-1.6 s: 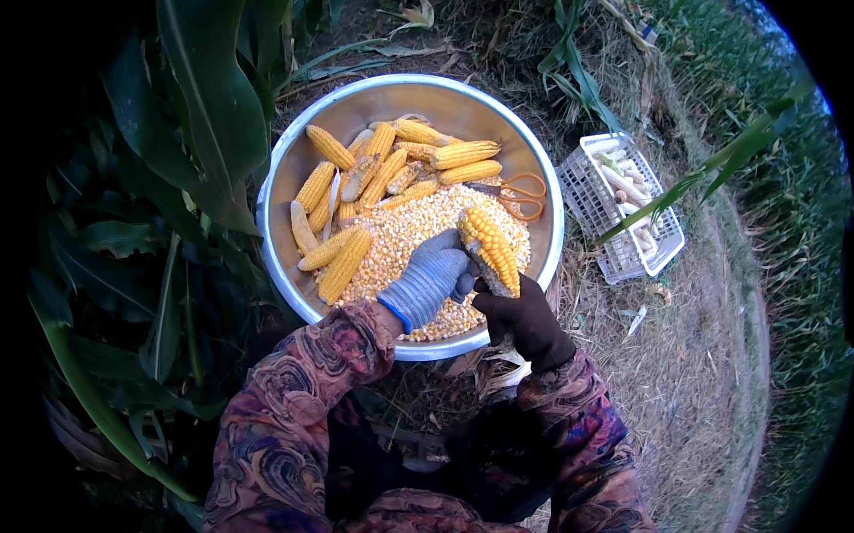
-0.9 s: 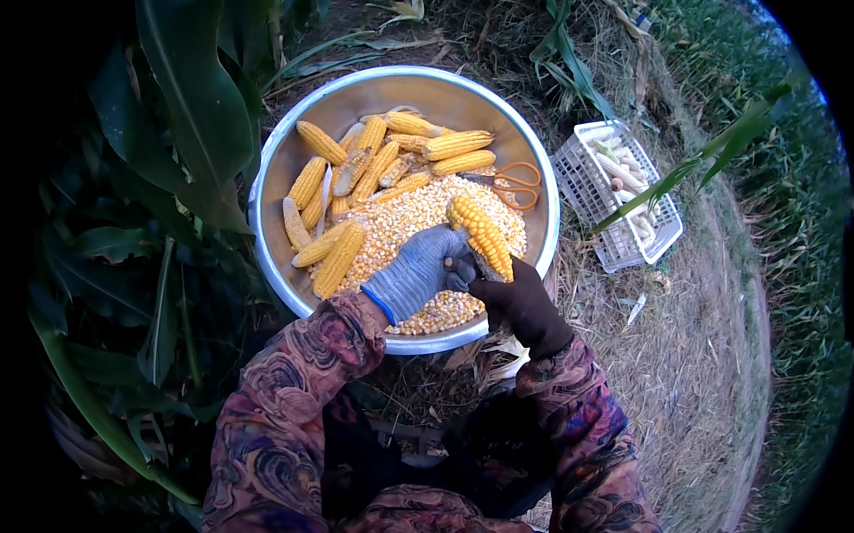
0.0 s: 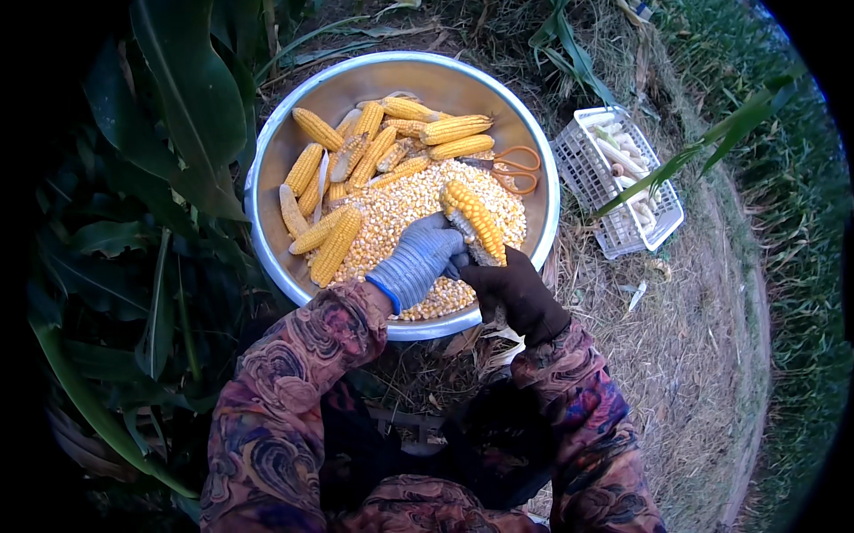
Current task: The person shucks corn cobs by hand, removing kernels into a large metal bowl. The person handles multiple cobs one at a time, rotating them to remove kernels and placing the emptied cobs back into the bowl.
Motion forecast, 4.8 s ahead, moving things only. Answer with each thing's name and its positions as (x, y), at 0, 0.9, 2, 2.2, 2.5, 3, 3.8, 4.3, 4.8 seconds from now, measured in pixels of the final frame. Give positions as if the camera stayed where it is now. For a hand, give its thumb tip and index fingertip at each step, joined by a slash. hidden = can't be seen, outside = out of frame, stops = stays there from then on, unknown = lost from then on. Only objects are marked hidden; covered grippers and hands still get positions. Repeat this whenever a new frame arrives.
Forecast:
left hand: (463, 233)/(470, 240) (453, 212)/(465, 222) (443, 207)/(459, 211) (444, 208)/(459, 219) (443, 204)/(460, 213) (447, 211)/(462, 214) (451, 216)/(457, 221) (451, 218)/(456, 219) (450, 225)/(455, 222)

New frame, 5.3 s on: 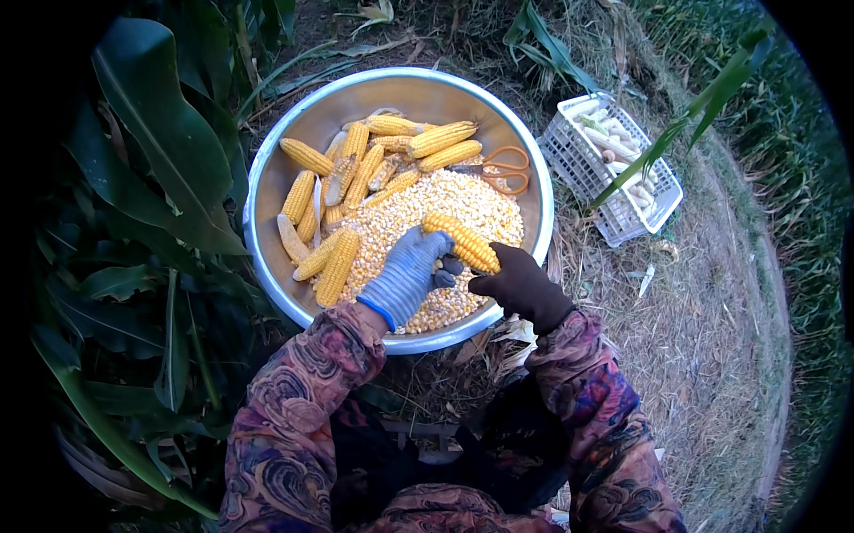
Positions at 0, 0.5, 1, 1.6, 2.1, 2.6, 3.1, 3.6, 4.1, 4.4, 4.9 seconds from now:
left hand: (444, 238)/(448, 239) (444, 246)/(446, 235) (446, 245)/(446, 236) (446, 246)/(450, 242) (447, 245)/(452, 239) (451, 241)/(460, 242) (453, 247)/(460, 242) (454, 250)/(461, 246) (460, 257)/(463, 248) (461, 256)/(464, 246) (461, 253)/(467, 243)

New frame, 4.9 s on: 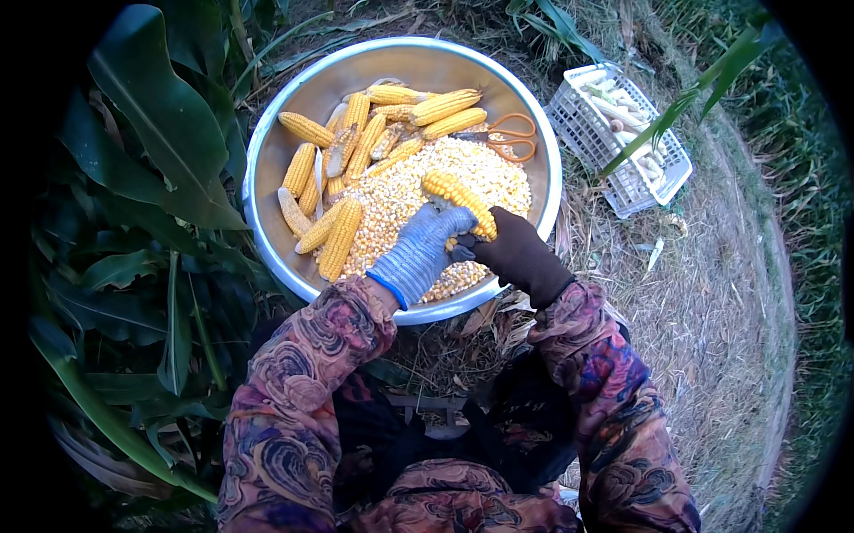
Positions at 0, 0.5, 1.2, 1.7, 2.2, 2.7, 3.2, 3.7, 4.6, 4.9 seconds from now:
partly shelled yellow corn cob: (460, 204) (456, 209) (458, 199) (493, 169) (476, 192) (474, 189) (476, 198) stops
left hand: (466, 218)/(472, 208) (476, 231)/(471, 213) (453, 216)/(459, 211) (402, 143)/(423, 151) (428, 170)/(442, 191) (427, 178)/(441, 175) (428, 179)/(442, 185) (432, 180)/(444, 191) (443, 193)/(448, 203) (443, 188)/(448, 198)
right hand: (465, 247)/(485, 230) (463, 252)/(486, 230) (461, 248)/(472, 237) (489, 219)/(490, 191) (479, 235)/(486, 204) (474, 235)/(477, 207) (486, 238)/(493, 201) (483, 237)/(493, 205) stops

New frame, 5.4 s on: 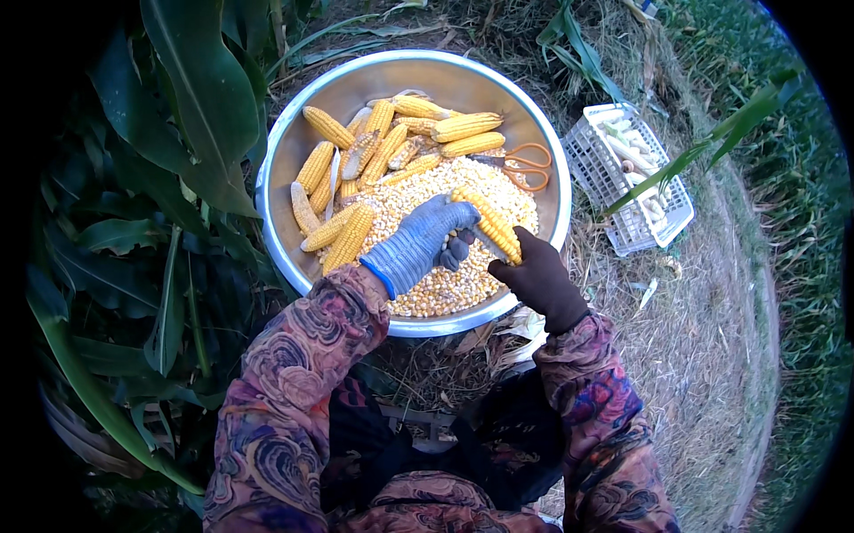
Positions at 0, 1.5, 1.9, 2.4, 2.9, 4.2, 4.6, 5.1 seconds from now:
partly shelled yellow corn cob: (487, 225) (459, 211) (461, 216) (515, 218) (526, 224) (498, 226) (479, 217) (455, 219)
left hand: (471, 215)/(471, 221) (446, 201)/(449, 199) (446, 208)/(446, 199) (508, 228)/(500, 211) (541, 251)/(532, 238) (503, 198)/(504, 205) (420, 186)/(442, 186) (408, 190)/(419, 201)
right hand: (492, 266)/(506, 239) (471, 260)/(483, 237) (479, 278)/(487, 262) (504, 271)/(510, 275) (503, 262)/(509, 275) (499, 276)/(511, 269) (487, 266)/(494, 233) (466, 263)/(465, 228)

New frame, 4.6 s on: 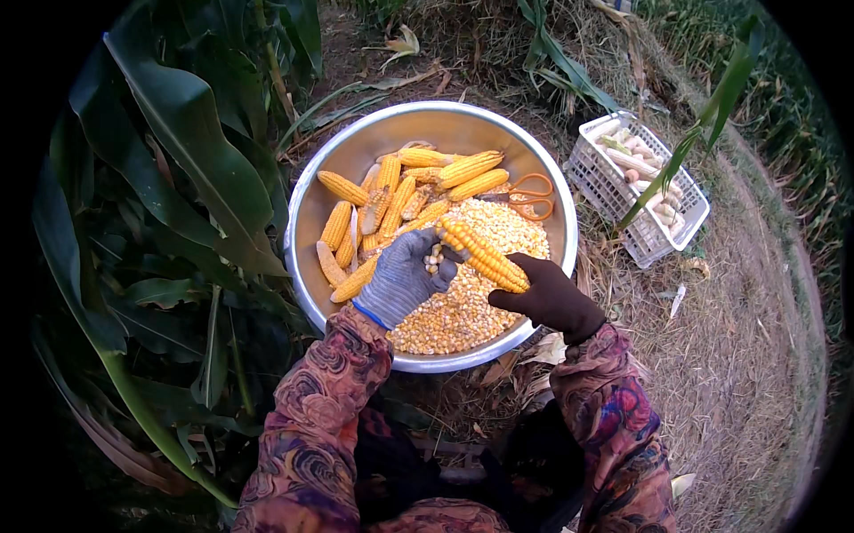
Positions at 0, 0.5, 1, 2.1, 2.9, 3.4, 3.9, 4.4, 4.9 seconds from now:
partly shelled yellow corn cob: (483, 256) (464, 260) (467, 258) (475, 253) (475, 257) (474, 258) (475, 249) (470, 255) (478, 236)
left hand: (426, 235)/(447, 233) (419, 240)/(431, 248) (407, 231)/(424, 239) (432, 235)/(445, 244) (438, 236)/(448, 245) (444, 243)/(452, 254) (445, 243)/(457, 250) (462, 258)/(467, 264) (453, 249)/(465, 253)
right hand: (494, 299)/(501, 268) (479, 299)/(476, 267) (479, 301)/(478, 277) (485, 296)/(485, 270) (487, 301)/(488, 276) (487, 300)/(488, 276) (485, 295)/(488, 281) (482, 302)/(483, 277) (482, 287)/(477, 269)

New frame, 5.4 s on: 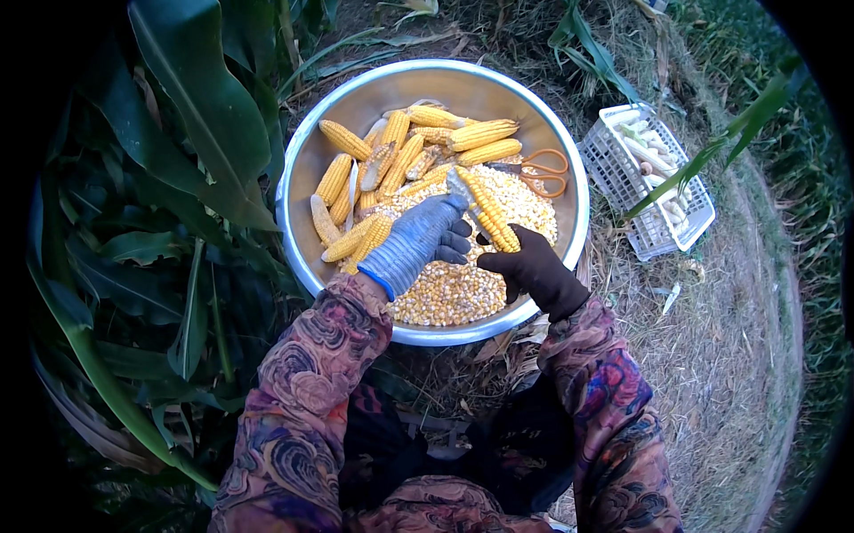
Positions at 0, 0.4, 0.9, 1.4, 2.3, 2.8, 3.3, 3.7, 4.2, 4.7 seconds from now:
partly shelled yellow corn cob: (484, 211) (476, 217) (474, 234) (435, 197) (590, 224) (558, 220) (554, 220) (550, 221) (551, 232) (544, 237)
whole yellow corn cob: (350, 240) (350, 240) (350, 240) (350, 240) (350, 240) (346, 235) (355, 242) (370, 211) (481, 99) (481, 99)
left hand: (455, 200)/(462, 211) (464, 215)/(464, 220) (447, 240)/(446, 207) (415, 230)/(416, 224) (474, 278)/(477, 267) (382, 261)/(356, 218) (374, 236)/(347, 226) (375, 208)/(371, 222) (414, 182)/(394, 167) (418, 165)/(404, 169)
right hand: (483, 260)/(483, 246) (478, 271)/(480, 252) (494, 276)/(493, 253) (481, 190)/(460, 216) (617, 203)/(592, 192) (582, 201)/(556, 199) (579, 198)/(552, 201) (574, 197)/(544, 206) (575, 209)/(544, 222) (562, 213)/(533, 231)

